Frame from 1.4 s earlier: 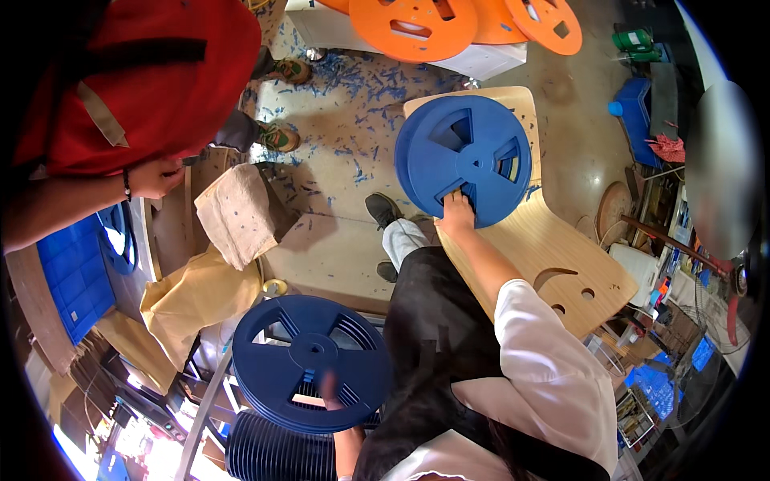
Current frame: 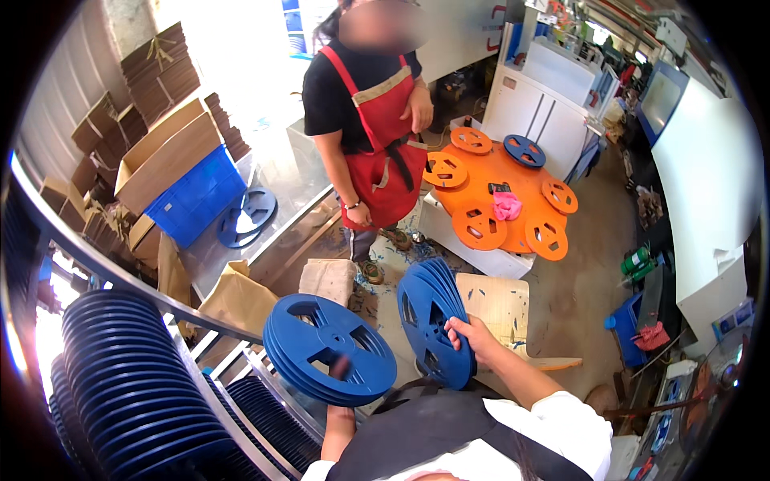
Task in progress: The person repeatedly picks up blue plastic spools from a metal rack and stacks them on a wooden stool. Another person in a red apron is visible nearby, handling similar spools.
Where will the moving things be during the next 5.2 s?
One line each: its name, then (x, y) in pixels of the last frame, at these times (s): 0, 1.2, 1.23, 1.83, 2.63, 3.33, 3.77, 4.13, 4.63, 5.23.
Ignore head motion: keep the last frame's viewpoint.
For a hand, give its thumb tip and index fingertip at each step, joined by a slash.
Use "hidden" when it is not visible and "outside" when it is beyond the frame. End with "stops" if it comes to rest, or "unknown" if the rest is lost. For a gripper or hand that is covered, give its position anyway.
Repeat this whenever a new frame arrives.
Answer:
stack of blue plastic spools: (330, 349) outside outside outside (179, 474) stops
bunch of blue plastic spools: (436, 322) (355, 341) (353, 349) (297, 344) (276, 314) (261, 280) (275, 273) (320, 244) (309, 220) (307, 229)
blue plastic spool: hidden hidden hidden hidden hidden hidden (265, 294) (264, 316) (276, 296) (268, 299)
left hand: (345, 360)/(345, 350) outside outside outside outside (270, 361)/(244, 361) (284, 289)/(267, 314) (268, 331)/(284, 304) (291, 301)/(304, 289) (282, 308)/(296, 295)
right hand: (451, 319)/(450, 328) (356, 340)/(363, 345) (354, 343)/(362, 348) (303, 340)/(306, 342) (275, 297)/(279, 303) (303, 220)/(286, 233) (298, 251)/(289, 267) (322, 225)/(319, 237) (305, 255)/(301, 241) (303, 247)/(305, 239)

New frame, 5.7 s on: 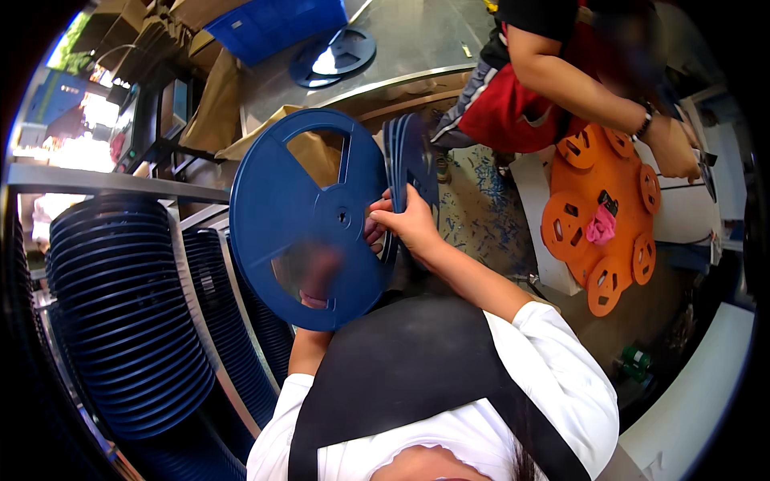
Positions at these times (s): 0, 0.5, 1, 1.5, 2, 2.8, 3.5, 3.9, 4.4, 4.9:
bunch of blue plastic spools: (409, 180) (421, 183) (424, 198) (429, 196) (423, 197) (414, 195) (400, 194) stops
blue plastic spool: (318, 219) (315, 216) (331, 215) (334, 212) (324, 206) (319, 222) (316, 222) (317, 216) stops
left hand: (338, 245)/(365, 215) (327, 240)/(357, 213) (344, 250)/(350, 241) (358, 245)/(357, 239) (343, 240)/(342, 237) (352, 258)/(363, 225) (345, 258)/(356, 242) (346, 251)/(360, 224) (342, 250)/(357, 217) (336, 245)/(352, 208)
right hand: (376, 213)/(385, 196) (394, 206)/(406, 195) (383, 210)/(395, 193) (386, 205)/(397, 190) (381, 203)/(393, 189) (380, 205)/(387, 191) (367, 205)/(376, 193) stops

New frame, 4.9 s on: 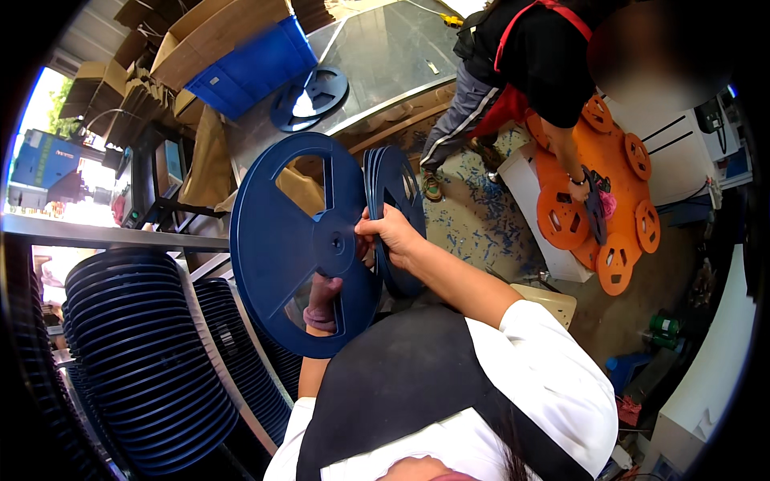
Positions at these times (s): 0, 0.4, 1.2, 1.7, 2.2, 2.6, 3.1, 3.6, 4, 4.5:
bunch of blue plastic spools: (393, 214) (390, 214) (381, 219) (411, 223) (426, 210) (427, 192) (449, 196) (451, 183) (446, 180) (360, 198)
blue plastic spool: (310, 244) (303, 245) (292, 252) (290, 266) (278, 292) (340, 239) (352, 220) (338, 229) (292, 264) (340, 230)
left hand: (334, 271)/(345, 235) (314, 266)/(334, 231) (312, 279)/(332, 238) (275, 292)/(312, 249) (273, 319)/(297, 276) (363, 254)/(363, 240) (366, 239)/(387, 218) (330, 257)/(369, 224) (298, 287)/(324, 249) (381, 248)/(391, 233)
right hand: (357, 228)/(365, 216) (356, 228)/(364, 219) (341, 241)/(351, 230) (491, 201)/(461, 218) (531, 205)/(503, 217) (484, 209)/(442, 222) (454, 212)/(450, 211) (518, 191)/(490, 192) (534, 190)/(502, 185) (385, 265)/(376, 242)

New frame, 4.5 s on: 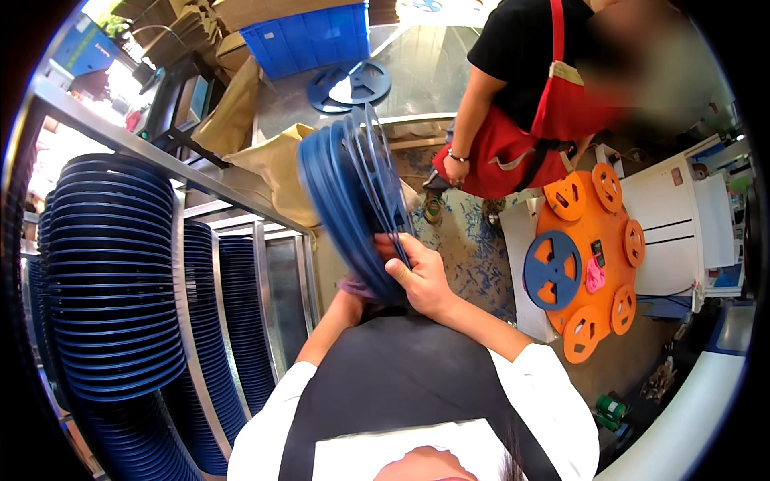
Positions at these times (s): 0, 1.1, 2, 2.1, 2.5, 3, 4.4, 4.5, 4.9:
bunch of blue plastic spools: (383, 192) (457, 226) (377, 235) (363, 245) (328, 257) (331, 254) (308, 238) (304, 225) (298, 201)
blue plastic spool: (346, 216) (326, 234) (260, 419) (275, 469) (189, 478) (149, 427) (139, 385) (140, 399) hidden
left hand: (379, 246)/(392, 236) (313, 261)/(357, 241) (268, 424)/(261, 396) (276, 470)/(261, 448) (192, 463)/(185, 456) (163, 418)/(158, 412) (155, 393)/(154, 373) (165, 418)/(155, 400) (235, 401)/(211, 397)
right hand: (386, 261)/(381, 238) (522, 236)/(494, 229) (394, 211)/(384, 222) (375, 216)/(367, 228) (334, 229)/(330, 241) (336, 233)/(333, 244) (352, 198)/(338, 216) (373, 177)/(348, 201) (396, 174)/(381, 183)

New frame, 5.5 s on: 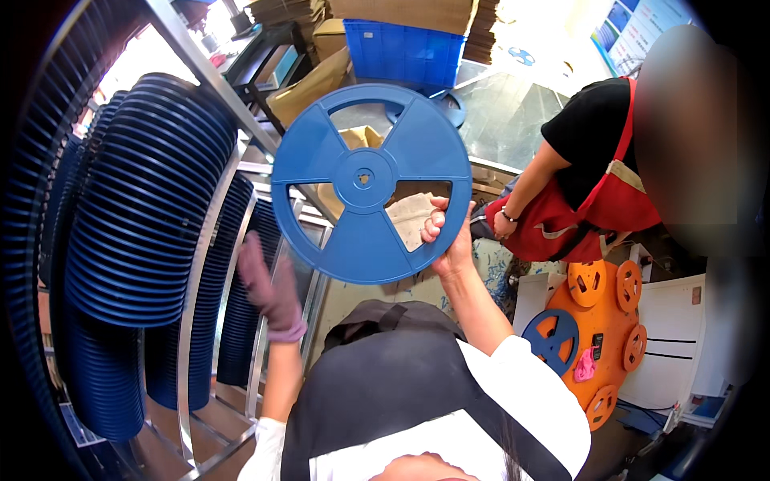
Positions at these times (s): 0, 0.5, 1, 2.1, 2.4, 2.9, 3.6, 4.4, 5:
bunch of blue plastic spools: (368, 182) (314, 226) (305, 237) (131, 357) (120, 346) (127, 290) hidden hidden hidden
left hand: (283, 260)/(256, 237) (305, 255)/(350, 225) (281, 266)/(343, 234) (138, 358)/(145, 336) (128, 342)/(131, 331) (130, 306)/(145, 286) (264, 323)/(239, 316) (404, 221)/(404, 217) (366, 257)/(365, 254)
right hand: (476, 201)/(436, 199) (448, 268)/(417, 230) (436, 236)/(424, 221) (359, 247)/(352, 248) (343, 254)/(338, 253) (352, 259)/(347, 259) (391, 261)/(385, 259) (479, 334)/(492, 337) (431, 357)/(434, 361)

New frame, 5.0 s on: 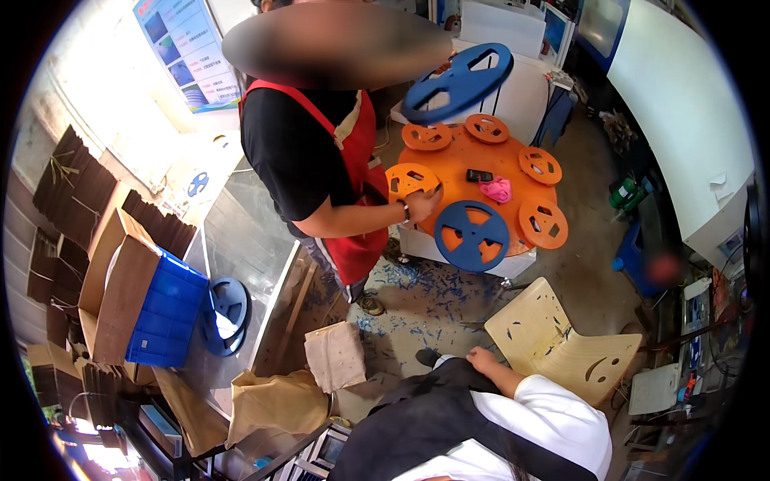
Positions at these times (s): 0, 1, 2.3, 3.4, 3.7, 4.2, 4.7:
blue plastic spool: (472, 236) (478, 228) (349, 389) (337, 370) (342, 449) (352, 466) outside
left hand: (359, 412)/(357, 411) (386, 121)/(374, 116) (420, 469)/(416, 466) (356, 464)/(336, 469) (361, 431)/(356, 401) (355, 472)/(344, 421) outside
right hand: (466, 356)/(471, 351) (480, 282)/(482, 272) (399, 325)/(388, 330) (377, 302)/(366, 318) (417, 434)/(366, 428) (381, 332)/(362, 327) (388, 392)/(374, 394)

